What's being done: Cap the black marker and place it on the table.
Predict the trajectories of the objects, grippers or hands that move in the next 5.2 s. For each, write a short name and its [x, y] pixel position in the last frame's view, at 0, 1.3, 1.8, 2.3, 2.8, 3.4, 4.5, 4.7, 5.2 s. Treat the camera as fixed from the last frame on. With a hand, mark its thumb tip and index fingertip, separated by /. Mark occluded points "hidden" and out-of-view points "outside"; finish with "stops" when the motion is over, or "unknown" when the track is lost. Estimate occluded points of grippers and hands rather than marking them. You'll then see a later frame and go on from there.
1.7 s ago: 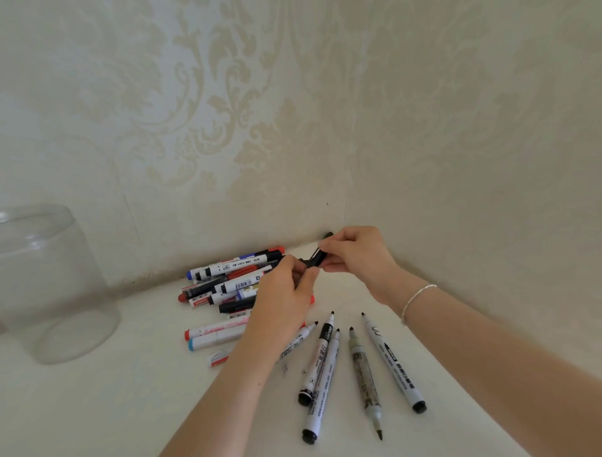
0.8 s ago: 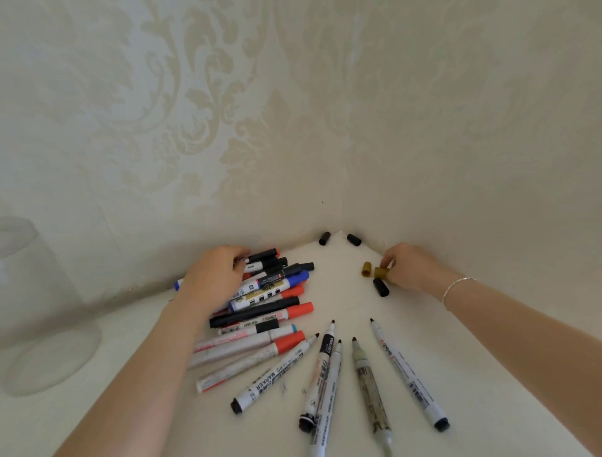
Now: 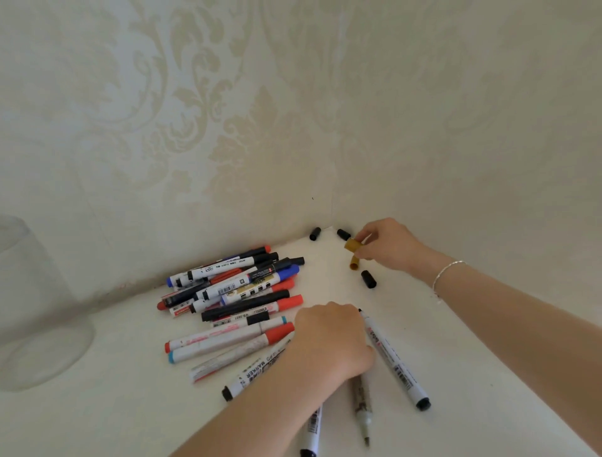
gold double-ended marker: [361, 391] [302, 256] [292, 258] [289, 259] [263, 252] [259, 240] [299, 221] [280, 229] [279, 237]
long gold cap: [355, 246] [316, 228] [296, 226] [277, 224] [256, 221] [210, 236] [287, 265] [282, 263] [270, 259]
short gold cap: [355, 262] [355, 262] [355, 262] [355, 262] [355, 262] [324, 232] [311, 188] [284, 195] [290, 206]
left hand: [371, 334]/[349, 335] [316, 242]/[319, 253] [300, 256]/[305, 258] [300, 259]/[302, 252] [272, 221]/[278, 241] [240, 216]/[218, 218] [298, 242]/[296, 240] [285, 236]/[294, 249] [288, 243]/[294, 260]
right hand: [356, 251]/[352, 244] [316, 205]/[304, 220] [292, 211]/[294, 232] [292, 216]/[292, 239] [318, 204]/[325, 203] [326, 231]/[316, 227] [307, 192]/[305, 187] [283, 200]/[272, 196] [280, 199]/[282, 216]

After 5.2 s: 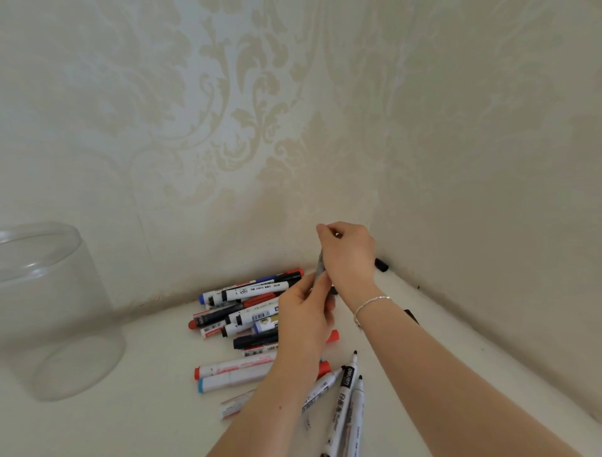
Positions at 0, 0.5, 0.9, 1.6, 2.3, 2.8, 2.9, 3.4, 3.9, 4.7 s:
gold double-ended marker: [322, 266] [322, 261] [280, 283] [281, 289] [279, 294] stops
long gold cap: [312, 289] [300, 284] hidden hidden [246, 305] stops
short gold cap: [336, 234] [338, 245] [308, 280] stops
black marker cap: [410, 316] [411, 320] [412, 322] [382, 304] [391, 309] [420, 279] [414, 279] [389, 276] [377, 287] [358, 280]
white marker with black end: [315, 391] [315, 391] [315, 391] [315, 391] [304, 424] [359, 322] [357, 319] [348, 316] [348, 323] hidden
left hand: [331, 273]/[338, 293] [320, 267]/[322, 263] [267, 281]/[279, 263] [284, 287]/[291, 273] [326, 391]/[311, 378] [352, 294]/[373, 305] [353, 296]/[375, 302] [348, 293]/[366, 302] [363, 288]/[371, 301] [353, 278]/[364, 292]
right hand: [325, 224]/[323, 242] [328, 233]/[323, 235] [407, 313]/[409, 303] [373, 299]/[373, 291] [387, 293]/[377, 294] [409, 266]/[409, 264] [404, 266]/[409, 264] [382, 267]/[385, 264] [369, 275]/[372, 269] [353, 265]/[356, 265]

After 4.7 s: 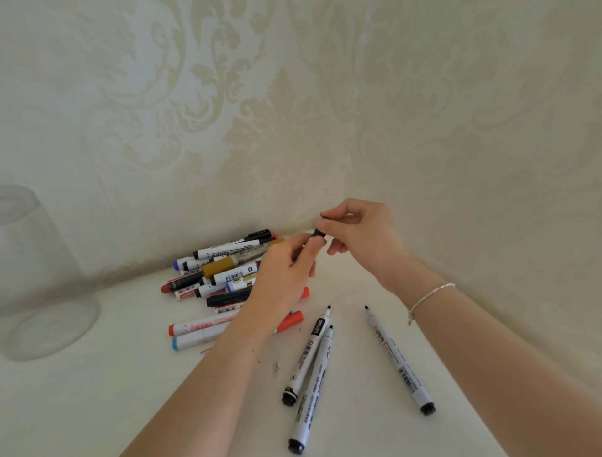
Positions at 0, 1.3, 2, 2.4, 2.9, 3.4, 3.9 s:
black marker cap: [319, 233] [270, 195] [321, 237] [317, 239] [321, 263] [322, 251] [325, 273]
white marker with black end: hidden [261, 228] [308, 257] [304, 257] [298, 311] [302, 279] [285, 312]
black marker cap: hidden [328, 225] [333, 302] stops
black marker cap: hidden hidden hidden [344, 265] [353, 262] [360, 261] [366, 267]
left hand: [319, 236]/[330, 250] [268, 206]/[281, 208] [311, 248]/[320, 256] [310, 247]/[316, 245] [323, 282]/[318, 274] [317, 253]/[323, 270] [329, 272]/[332, 268]
right hand: [320, 224]/[323, 224] [329, 234]/[314, 228] [337, 295]/[321, 283] [335, 267]/[337, 258] [354, 267]/[344, 250] [361, 256]/[345, 249] [358, 258]/[345, 259]

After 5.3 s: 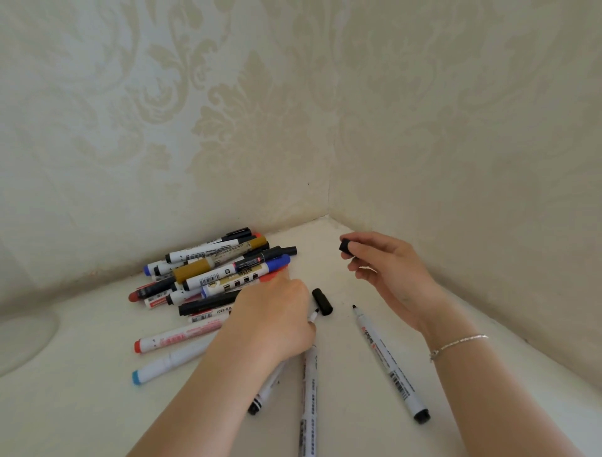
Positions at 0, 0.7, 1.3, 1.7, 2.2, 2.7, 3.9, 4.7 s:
white marker with striped black end: [311, 318] [303, 274] [301, 271] [295, 261] [304, 267] [301, 262] [315, 291] [339, 338]
black marker cap: [346, 247] [350, 239] [348, 239] [349, 242] [344, 244] [335, 241] [335, 240] [325, 288]
left hand: [312, 311]/[298, 313] [325, 253]/[326, 259] [331, 252]/[330, 257] [316, 243]/[316, 245] [328, 256]/[326, 253] [330, 249]/[336, 251] [343, 262]/[334, 278] [261, 240]/[266, 243]
right hand: [349, 248]/[339, 241] [356, 238]/[355, 228] [354, 234]/[356, 227] [348, 238]/[348, 224] [347, 239]/[351, 231] [346, 228]/[334, 228] [331, 232]/[320, 236] [345, 264]/[349, 246]

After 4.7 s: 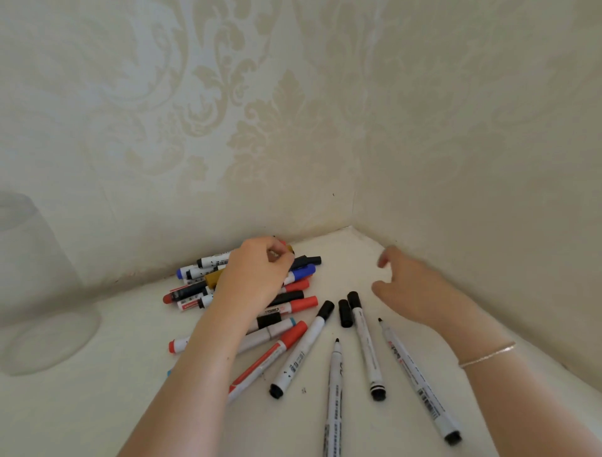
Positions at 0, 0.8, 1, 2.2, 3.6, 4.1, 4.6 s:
black marker cap: [325, 310] [325, 310] [325, 310] [325, 310] [325, 310] [328, 312] [341, 280]
white marker with black end: [300, 353] [300, 353] [300, 353] [300, 353] [300, 353] [301, 362] [317, 322]
white marker with barcode and black end: [419, 381] [318, 273] [286, 259] [308, 276] [315, 249] [402, 330] [425, 336]
black marker cap: [345, 313] [345, 313] [345, 304] [355, 249] [345, 222] [385, 286] [407, 290]
left hand: [291, 249]/[295, 252] [335, 278]/[339, 261] [298, 244]/[309, 247] [342, 252]/[343, 283] [339, 239]/[337, 244] [334, 315]/[311, 318] [347, 237]/[352, 249]
right hand: [372, 276]/[376, 258] [339, 246]/[350, 262] [335, 302]/[342, 289] [360, 246]/[351, 239] [318, 220]/[337, 237] [372, 288]/[382, 282] [321, 208]/[341, 234]

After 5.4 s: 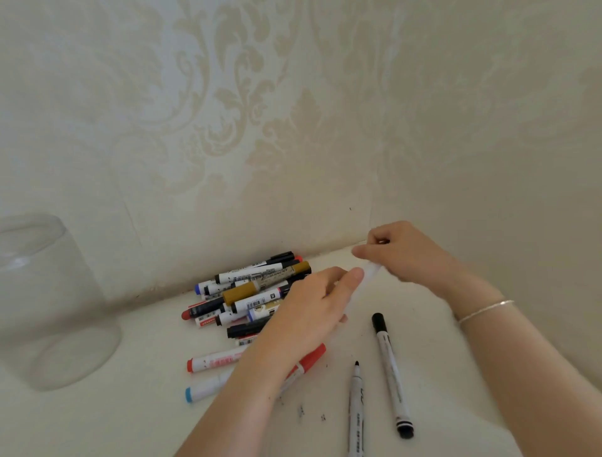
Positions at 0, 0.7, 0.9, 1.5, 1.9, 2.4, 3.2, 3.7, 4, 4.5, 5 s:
black marker cap: [382, 243] [394, 271] [397, 279] [407, 301] [407, 301] [407, 301] [407, 301] [407, 301] hidden hidden hidden
white marker with black end: [360, 283] [431, 338] [431, 338] [431, 338] [431, 338] [431, 338] [431, 338] [431, 338] hidden hidden hidden
slim white marker with black end: [357, 424] [357, 424] [357, 424] [332, 273] [272, 237] [255, 232] [279, 248] [280, 252] [288, 256] [283, 235] [283, 225]
black marker cap: hidden [330, 276] [330, 276] [330, 276] [330, 276] [337, 273] [340, 220] [331, 205] [314, 221] [294, 192] [287, 174]
left hand: [362, 268]/[362, 291] [296, 273]/[306, 261] [295, 271]/[306, 261] [339, 263]/[344, 271] [272, 227]/[296, 229] [259, 225]/[282, 235] [288, 230]/[300, 269] [295, 234]/[298, 276] [299, 237]/[301, 277] [287, 231]/[309, 243] [304, 232]/[304, 266]
right hand: [354, 250]/[381, 257] [363, 276]/[357, 260] [354, 313]/[352, 299] [331, 246]/[369, 238] [362, 259]/[357, 249] [341, 274]/[329, 269] [347, 221]/[331, 211] [341, 203]/[346, 197] [322, 220]/[328, 215] [298, 183]/[280, 205] [289, 165]/[285, 190]

